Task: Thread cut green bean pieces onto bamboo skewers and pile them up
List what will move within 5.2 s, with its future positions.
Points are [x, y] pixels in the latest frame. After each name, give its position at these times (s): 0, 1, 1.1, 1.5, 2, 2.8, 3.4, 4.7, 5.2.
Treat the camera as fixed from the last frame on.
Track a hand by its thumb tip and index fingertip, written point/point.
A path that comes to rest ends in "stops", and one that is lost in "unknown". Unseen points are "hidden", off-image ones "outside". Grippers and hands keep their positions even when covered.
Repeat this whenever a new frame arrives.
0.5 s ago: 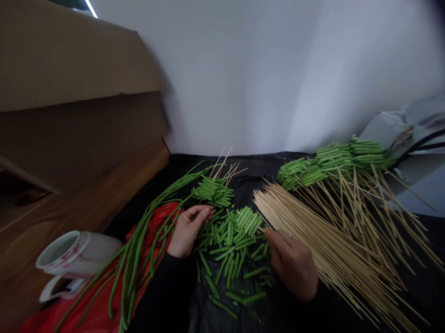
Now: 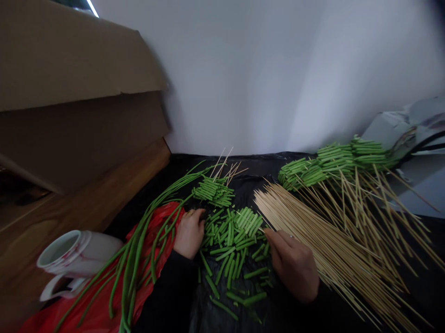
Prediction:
bamboo skewer loaded with green bean pieces: [249, 221] [248, 222] [248, 222] [248, 221] [252, 219] [253, 218] [248, 222] [244, 230] [244, 229]
cut green bean piece: hidden hidden hidden hidden hidden [208, 229] [222, 216] [230, 218] [233, 220]
left hand: [202, 221]/[208, 213] [229, 224]/[229, 212] [229, 220]/[231, 210] [222, 219]/[221, 220] [224, 219]/[224, 221] [220, 235]/[217, 234] [223, 216]/[220, 215] [229, 221]/[229, 216] [232, 221]/[231, 216]
right hand: [275, 242]/[262, 232] [275, 242]/[262, 232] [274, 242]/[262, 232] [273, 241]/[262, 232] [276, 237]/[265, 230] [275, 236]/[266, 229] [274, 242]/[262, 232] [270, 248]/[257, 239] [269, 249]/[257, 239]

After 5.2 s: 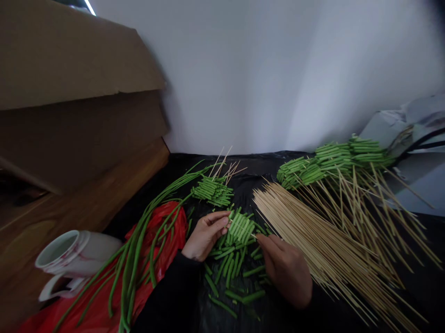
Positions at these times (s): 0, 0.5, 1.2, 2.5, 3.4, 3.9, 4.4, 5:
bamboo skewer loaded with green bean pieces: [242, 228] [241, 228] [240, 225] [233, 222] [234, 226] [238, 228] [238, 229] [244, 218]
left hand: [230, 220]/[230, 215] [231, 222]/[231, 219] [242, 227]/[241, 219] [236, 220]/[236, 219] [229, 213]/[231, 210] [235, 216]/[238, 215] [234, 216]/[237, 215] [197, 212]/[200, 209]
right hand: [267, 247]/[255, 238] [266, 248]/[255, 239] [263, 245]/[253, 241] [264, 248]/[251, 242] [260, 248]/[249, 242] [260, 247]/[249, 244] [260, 247]/[248, 244] [267, 239]/[258, 233]

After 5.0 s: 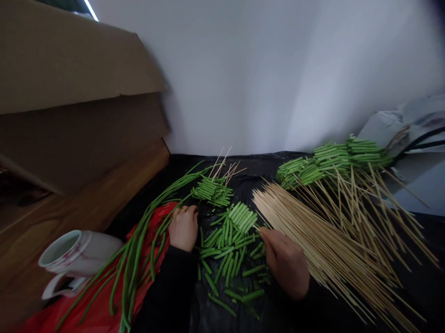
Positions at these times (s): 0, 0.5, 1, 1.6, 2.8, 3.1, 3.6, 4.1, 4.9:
bamboo skewer loaded with green bean pieces: [243, 217] [241, 219] [240, 220] [238, 224] [242, 229] [242, 229] [237, 226] [237, 226] [204, 195]
cut green bean piece: hidden hidden hidden [224, 216] [233, 219] [233, 219] [227, 220] [227, 220] hidden
left hand: [196, 213]/[200, 209] [192, 216]/[195, 213] [202, 207]/[205, 203] [224, 215]/[224, 211] [233, 223]/[232, 220] [232, 222]/[231, 221] [227, 219]/[227, 218] [227, 220]/[227, 220] [198, 205]/[195, 204]
right hand: [266, 238]/[257, 232] [264, 240]/[255, 232] [264, 241]/[254, 234] [262, 243]/[251, 235] [261, 244]/[250, 242] [261, 242]/[251, 240] [265, 246]/[253, 241] [265, 244]/[254, 239] [273, 240]/[259, 227]

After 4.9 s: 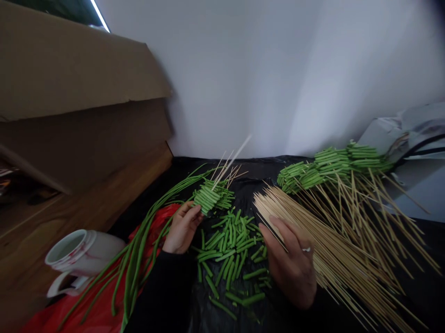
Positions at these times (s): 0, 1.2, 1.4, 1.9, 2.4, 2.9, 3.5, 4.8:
bamboo skewer loaded with green bean pieces: [207, 197] [207, 190] [210, 190] stops
bare bamboo skewer: hidden hidden hidden hidden [278, 228] [265, 231] [272, 234] [283, 256]
left hand: [201, 207]/[198, 206] [202, 192]/[195, 192] [204, 189]/[198, 188] [207, 187]/[199, 184] [209, 197]/[198, 187] [229, 212]/[228, 207] [219, 208]/[221, 210] [232, 218]/[232, 219]
right hand: [274, 243]/[261, 229] [279, 229]/[281, 235] [274, 232]/[278, 239] [282, 234]/[281, 238] [284, 230]/[286, 237] [276, 240]/[265, 228] [277, 237]/[271, 227] [315, 218]/[312, 218]

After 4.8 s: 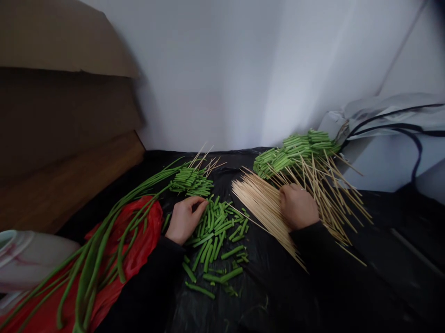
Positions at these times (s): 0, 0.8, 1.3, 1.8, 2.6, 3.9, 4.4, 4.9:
right hand: [284, 195]/[282, 196] [284, 197]/[284, 197] [280, 193]/[278, 194] [280, 186]/[277, 185] unknown

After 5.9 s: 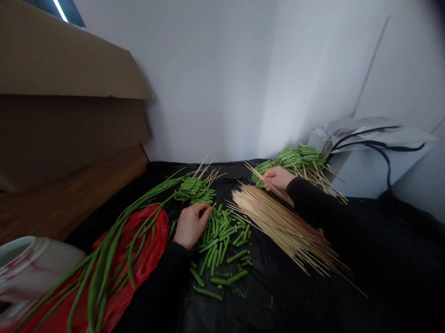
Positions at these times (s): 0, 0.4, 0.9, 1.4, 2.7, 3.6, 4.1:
few bare bamboo skewers: [270, 184] [265, 180] [245, 204] [249, 215] [255, 214] [251, 218] [251, 219]
left hand: [212, 208]/[213, 210] [213, 208]/[214, 210] [210, 201]/[212, 200] [209, 201]/[209, 201] [233, 217]/[226, 222] [221, 210]/[222, 206] [221, 211]/[224, 208]
right hand: [258, 178]/[258, 178] [251, 174]/[254, 176] [238, 207]/[241, 206] [265, 198]/[267, 203] [256, 213]/[251, 213] [250, 222]/[241, 210] [249, 223]/[241, 213]

